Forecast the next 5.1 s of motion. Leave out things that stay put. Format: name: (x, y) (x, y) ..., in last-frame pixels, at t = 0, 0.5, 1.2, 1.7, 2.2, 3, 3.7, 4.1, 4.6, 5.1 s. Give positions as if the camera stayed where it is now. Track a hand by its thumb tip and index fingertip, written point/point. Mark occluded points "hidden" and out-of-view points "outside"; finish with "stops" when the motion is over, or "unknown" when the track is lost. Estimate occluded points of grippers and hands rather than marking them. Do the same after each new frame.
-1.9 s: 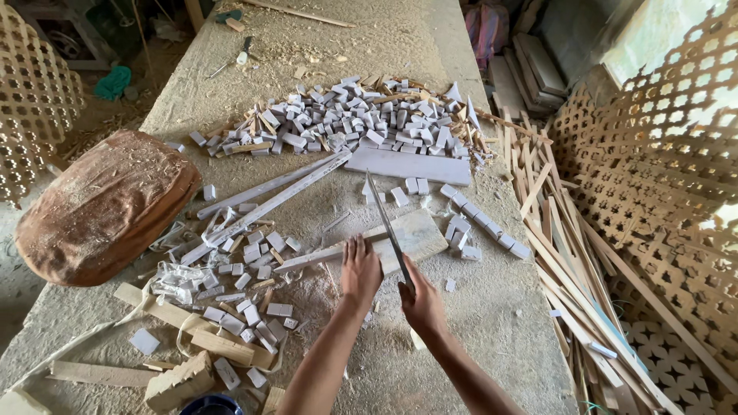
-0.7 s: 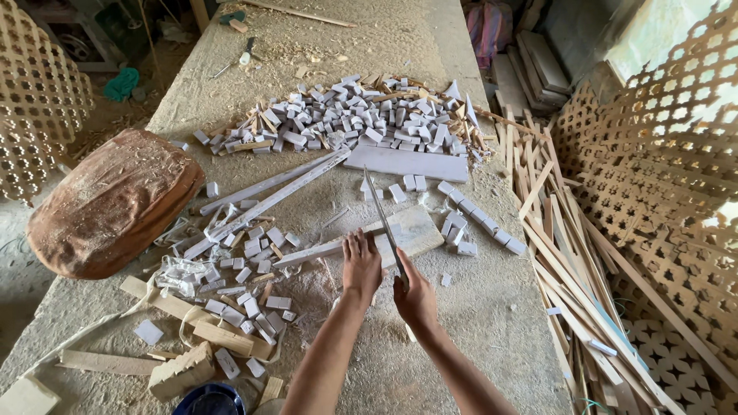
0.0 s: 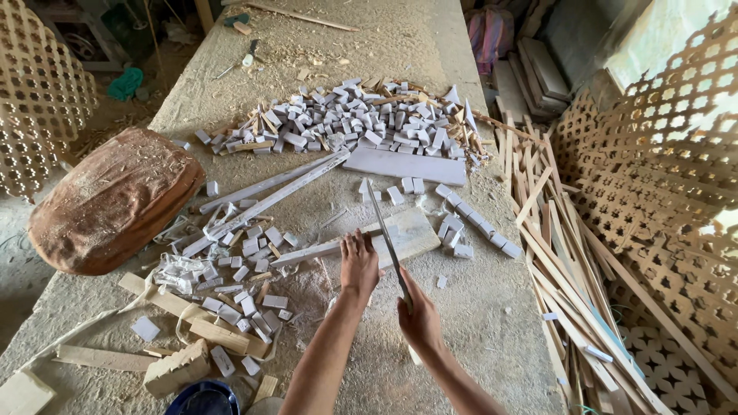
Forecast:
long narrow hand saw with a pale handle: (397, 264) (399, 272) (392, 251) (389, 242) (393, 258) (397, 263) (391, 243) (390, 245) (390, 245) (396, 261)
left hand: (360, 258)/(367, 233) (365, 265)/(366, 231) (373, 268)/(367, 236) (366, 268)/(365, 237) (373, 268)/(366, 237) (359, 264)/(366, 234) (370, 269)/(365, 238) (368, 268)/(364, 237) (371, 268)/(365, 238) (363, 263)/(367, 233)
right hand: (402, 302)/(404, 270) (404, 309)/(407, 283) (393, 277)/(395, 253) (388, 264)/(391, 242) (395, 284)/(398, 259) (402, 296)/(403, 272) (393, 273)/(392, 244) (392, 275)/(392, 247) (392, 277)/(393, 250) (403, 301)/(405, 272)

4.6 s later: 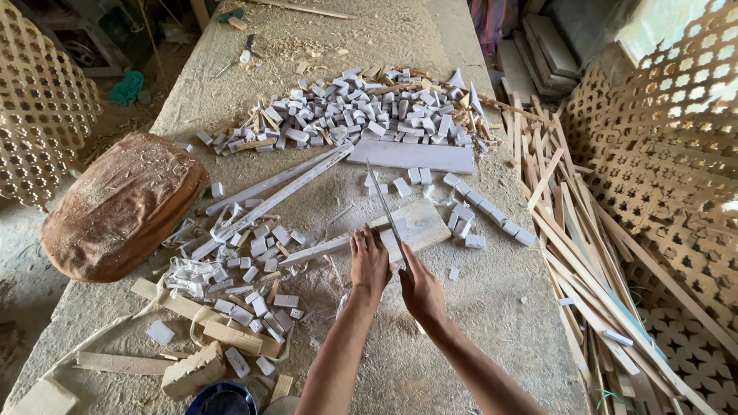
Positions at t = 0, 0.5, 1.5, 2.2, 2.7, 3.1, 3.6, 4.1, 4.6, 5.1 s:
long narrow hand saw with a pale handle: (398, 239) (404, 255) (398, 244) (398, 239) (404, 257) (406, 262) (402, 255) (394, 232) (396, 236) (404, 255)
left hand: (380, 262)/(372, 232) (371, 257)/(374, 227) (386, 264)/(373, 232) (379, 261)/(374, 230) (388, 264)/(373, 232) (369, 256)/(375, 230) (369, 257)/(374, 244) (393, 266)/(375, 242) (383, 265)/(374, 249) (368, 260)/(374, 242)
right hand: (402, 271)/(401, 243) (414, 296)/(415, 267) (403, 278)/(400, 247) (403, 270)/(402, 242) (410, 292)/(409, 260) (414, 302)/(415, 271) (410, 292)/(410, 262) (399, 262)/(396, 234) (403, 270)/(401, 241) (409, 294)/(411, 262)

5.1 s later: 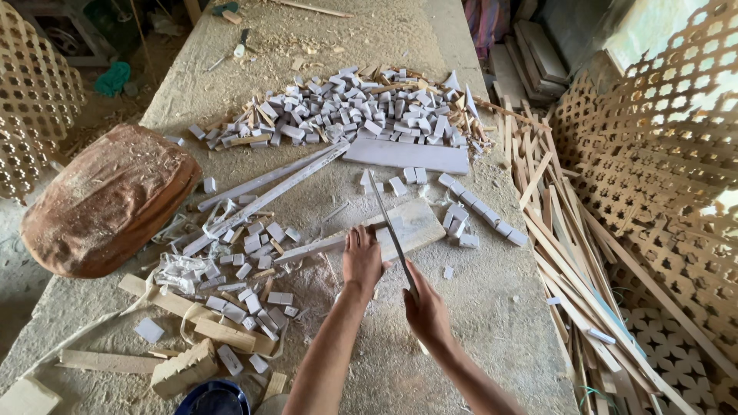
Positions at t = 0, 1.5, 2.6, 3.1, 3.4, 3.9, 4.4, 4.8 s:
long narrow hand saw with a pale handle: (401, 255) (393, 233) (405, 264) (402, 256) (397, 242) (391, 229) (398, 229) (402, 237)
left hand: (363, 259)/(370, 241) (389, 265)/(370, 234) (371, 258)/(370, 228) (366, 257)/(370, 226) (385, 264)/(371, 229) (387, 265)/(370, 232) (383, 266)/(371, 234) (371, 254)/(365, 240)
right hand: (406, 293)/(408, 262) (397, 265)/(397, 236) (414, 306)/(416, 275) (409, 295)/(410, 265) (403, 280)/(403, 250) (397, 261)/(395, 233) (403, 259)/(401, 227) (408, 270)/(408, 240)

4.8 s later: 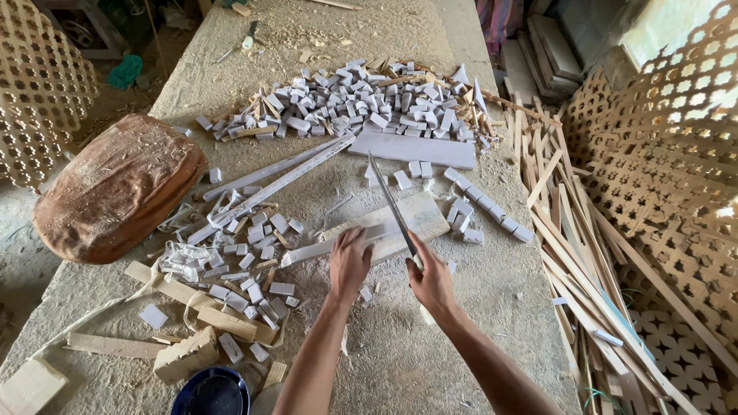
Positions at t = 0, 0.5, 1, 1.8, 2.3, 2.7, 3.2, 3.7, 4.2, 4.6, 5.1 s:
long narrow hand saw with a pale handle: (404, 229) (399, 233) (400, 233) (409, 251) (405, 245) (399, 233) (399, 230) (399, 231) (408, 248) (409, 249) (404, 242)
left hand: (373, 246)/(367, 233) (373, 237)/(366, 227) stops
right hand: (409, 263)/(410, 233) (403, 263)/(402, 233) (404, 266)/(401, 235) (413, 290)/(418, 257) (410, 284)/(414, 250) (403, 264)/(401, 233) (404, 263)/(403, 232) (404, 264)/(403, 233) (413, 287)/(417, 254) (416, 288)/(418, 256) (407, 280)/(412, 248)

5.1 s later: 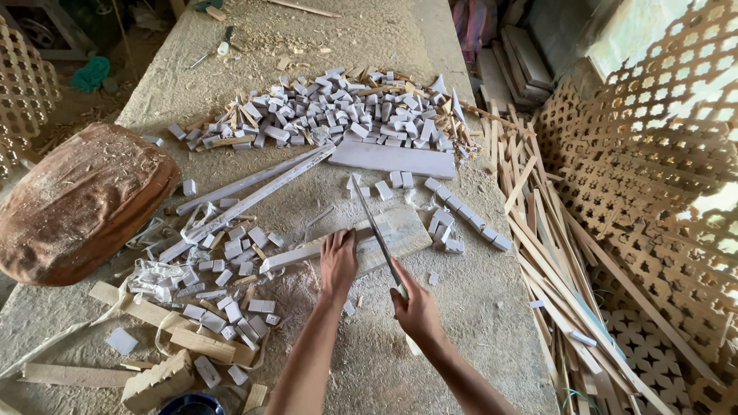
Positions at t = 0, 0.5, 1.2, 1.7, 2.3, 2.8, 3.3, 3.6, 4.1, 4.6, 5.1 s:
long narrow hand saw with a pale handle: (387, 255) (386, 252) (379, 239) (388, 255) (393, 267) (388, 257) (378, 236) (376, 234) (375, 231) (382, 245) (392, 266)
right hand: (392, 293)/(395, 261) (389, 290)/(392, 254) (383, 272)/(382, 240) (392, 288)/(391, 257) (397, 306)/(402, 273) (391, 292)/(395, 260) (383, 270)/(383, 240) (382, 265)/(382, 235) (380, 259)/(379, 228) (385, 278)/(385, 248) (397, 306)/(402, 273)

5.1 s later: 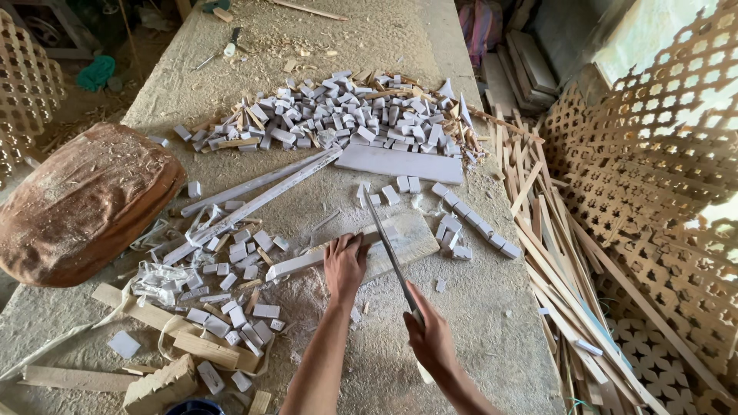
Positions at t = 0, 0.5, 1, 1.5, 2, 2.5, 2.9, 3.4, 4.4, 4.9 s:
long narrow hand saw with a pale handle: (400, 274) (408, 288) (405, 284) (398, 268) (391, 256) (384, 240) (381, 236) (385, 244) (403, 280) (412, 294)
right hand: (405, 316)/(411, 282) (413, 328)/(422, 293) (411, 322)/(418, 290) (402, 312)/(409, 280) (392, 292)/(398, 259) (388, 276)/(390, 247) (386, 268)/(387, 237) (390, 276)/(391, 247) (407, 319)/(414, 286) (417, 335)/(424, 302)

